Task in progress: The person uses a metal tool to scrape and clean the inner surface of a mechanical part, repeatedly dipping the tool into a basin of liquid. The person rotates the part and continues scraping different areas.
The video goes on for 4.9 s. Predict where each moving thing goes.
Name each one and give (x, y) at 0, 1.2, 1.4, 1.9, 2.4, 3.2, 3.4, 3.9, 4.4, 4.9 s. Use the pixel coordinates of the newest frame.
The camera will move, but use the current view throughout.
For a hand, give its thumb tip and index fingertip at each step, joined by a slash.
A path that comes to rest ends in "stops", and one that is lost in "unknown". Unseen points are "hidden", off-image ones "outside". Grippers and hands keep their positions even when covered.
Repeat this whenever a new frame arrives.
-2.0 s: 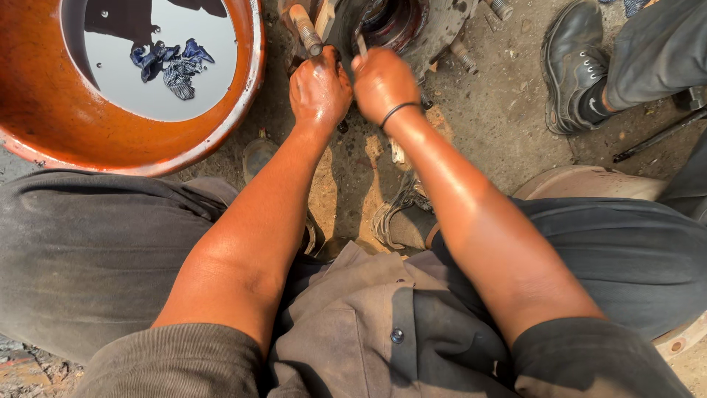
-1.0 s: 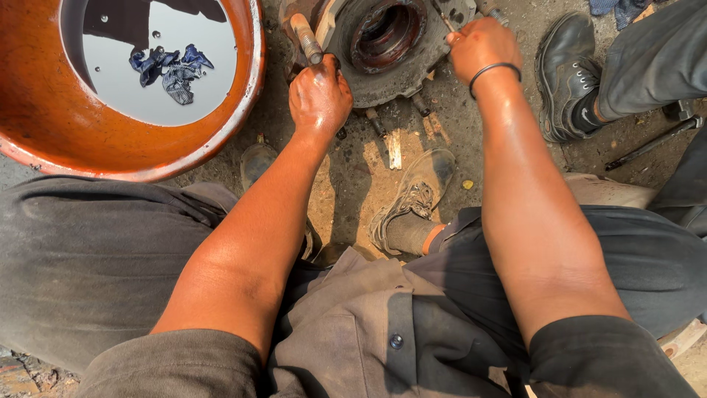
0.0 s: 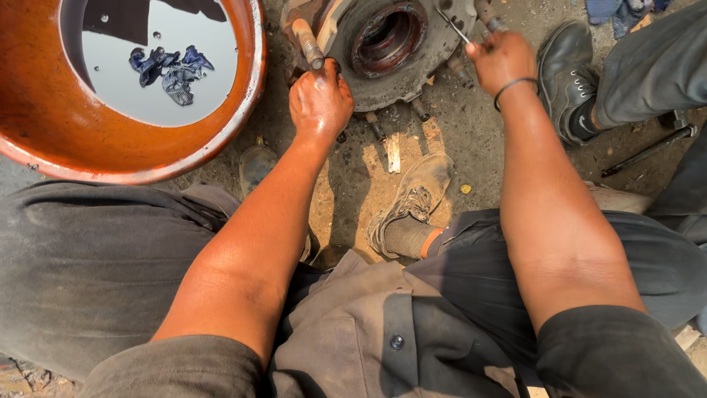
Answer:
flat screwdriver with black handle: (466, 41) (457, 33) (441, 33) (438, 27) (456, 34) (455, 67) (468, 57) (460, 44) (430, 100) (429, 103)
right hand: (462, 43)/(477, 53) (449, 35)/(458, 46) (448, 36)/(460, 48) (448, 34)/(461, 41) (449, 36)/(456, 45) (450, 67)/(461, 82) (467, 59)/(478, 70) (457, 66)/(454, 82) (436, 95)/(436, 100) (440, 83)/(446, 97)

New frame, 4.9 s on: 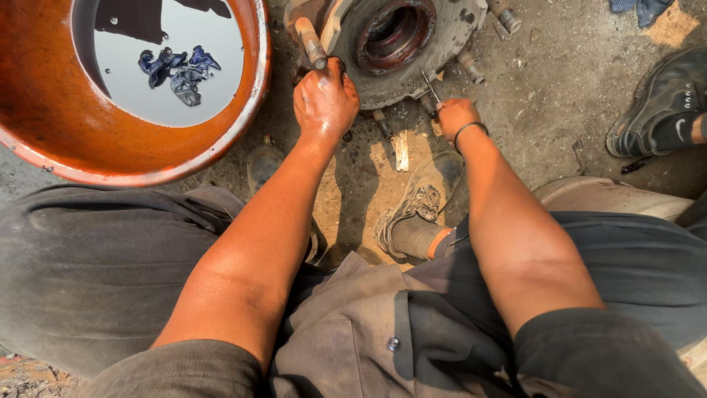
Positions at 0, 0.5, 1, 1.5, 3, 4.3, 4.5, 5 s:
metal wheel hub with studs: (393, 34) (390, 35) (389, 36) (392, 37) (394, 29) (417, 77) (411, 71) (408, 86)
flat screwdriver with black handle: (437, 101) (473, 60) (461, 83) (438, 89) (510, 27) (524, 105) (513, 102) (499, 131)
left hand: (340, 78)/(335, 77) (340, 80)/(334, 76) (341, 78)/(336, 76) (339, 82)/(334, 81) outside (514, 111)/(479, 71) (519, 106)/(473, 56) (503, 128)/(507, 91)
right hand: (448, 80)/(455, 94) (465, 76)/(475, 86) (467, 70)/(472, 83) (441, 87)/(446, 90) (501, 3)/(490, 31) (508, 97)/(509, 95) (505, 97)/(509, 89) (491, 120)/(483, 125)

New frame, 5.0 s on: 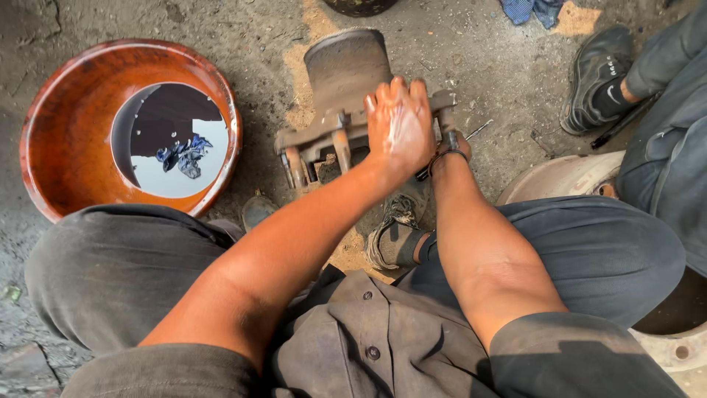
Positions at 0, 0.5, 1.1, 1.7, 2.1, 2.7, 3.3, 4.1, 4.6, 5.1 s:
metal wheel hub with studs: (359, 119) (375, 95) (321, 82) (330, 73) (335, 75) (343, 65) (337, 52) (266, 81) (290, 81) (308, 84)
flat screwdriver with black handle: (460, 144) (450, 168) (411, 64) (422, 25) (428, 20) (440, 93) (408, 100) (272, 2) (343, 52) (360, 92)
left hand: (420, 129)/(412, 101) (426, 65)/(434, 40) (286, 19)/outside (300, 1)/outside (304, 10)/outside (327, 18)/outside (282, 5)/outside (206, 112)/(197, 103) (228, 105)/(222, 90) (241, 75)/(245, 57)
right hand: (450, 137)/(444, 142) (442, 150)/(439, 156) (390, 57)/(391, 88) (399, 16)/(414, 41) (404, 8)/(411, 29) (426, 68)/(415, 95) (397, 81)/(388, 115) (243, 11)/(273, 26) (315, 49)/(335, 76) (335, 78)/(347, 107)

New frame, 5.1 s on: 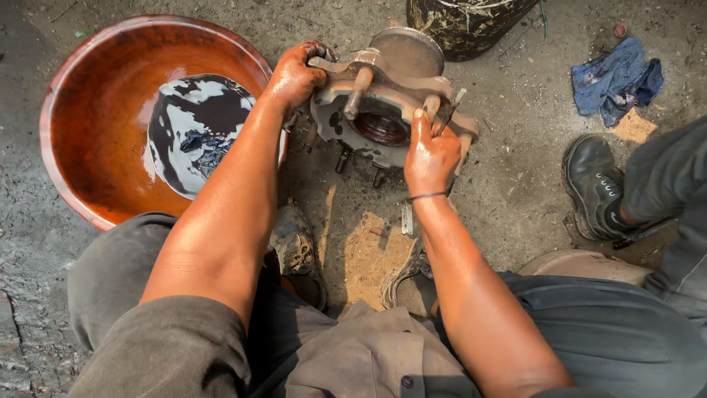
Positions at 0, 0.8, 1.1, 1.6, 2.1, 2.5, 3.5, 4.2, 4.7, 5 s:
metal wheel hub with studs: (387, 106) (359, 106) (361, 112) (370, 118) (391, 126) (402, 120) (406, 122) (408, 125) (409, 117) (407, 119)
flat screwdriver with black handle: (441, 129) (511, 35) (464, 46) (479, 93) (532, 123) (505, 154) (456, 114) (480, 104) (460, 112) (461, 111)
left hand: (321, 80)/(328, 63) (290, 91)/(285, 76) (288, 99)/(282, 81) (313, 84)/(313, 65) (341, 84)/(334, 71) (347, 87)/(337, 73) (380, 133)/(376, 85) (391, 112)/(390, 66) (399, 92)/(392, 68) (396, 89)/(388, 63)
right hand: (421, 110)/(422, 139) (481, 29)/(478, 52) (445, 41)/(441, 58) (466, 82)/(457, 99) (531, 102)/(514, 107) (499, 148)/(500, 155) (465, 119)/(466, 106) (484, 103)/(484, 98) (460, 117)/(464, 109) (460, 118)/(457, 113)

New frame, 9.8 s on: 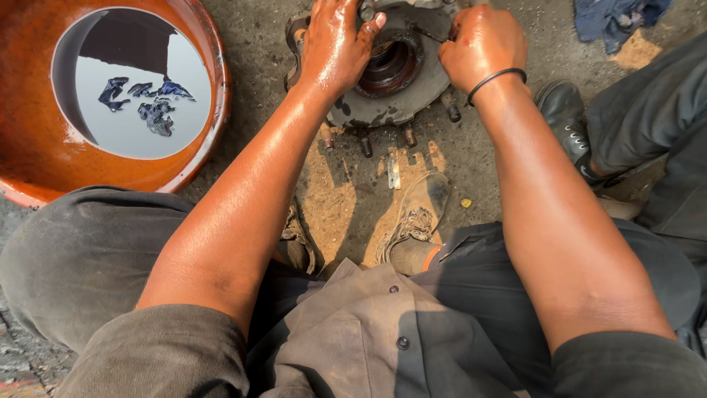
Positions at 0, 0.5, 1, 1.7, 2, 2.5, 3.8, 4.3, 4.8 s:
flat screwdriver with black handle: (444, 43) (444, 44) (443, 49) (448, 45) (414, 64) (476, 35) (433, 73) (438, 73) (427, 71)
right hand: (447, 50)/(455, 40) (444, 50)/(452, 41) (446, 49)/(451, 39) (443, 54)/(450, 47) (417, 74)/(423, 61) (466, 45)/(467, 29) (438, 79)/(434, 87) (445, 75)/(447, 86) (425, 74)/(426, 86)

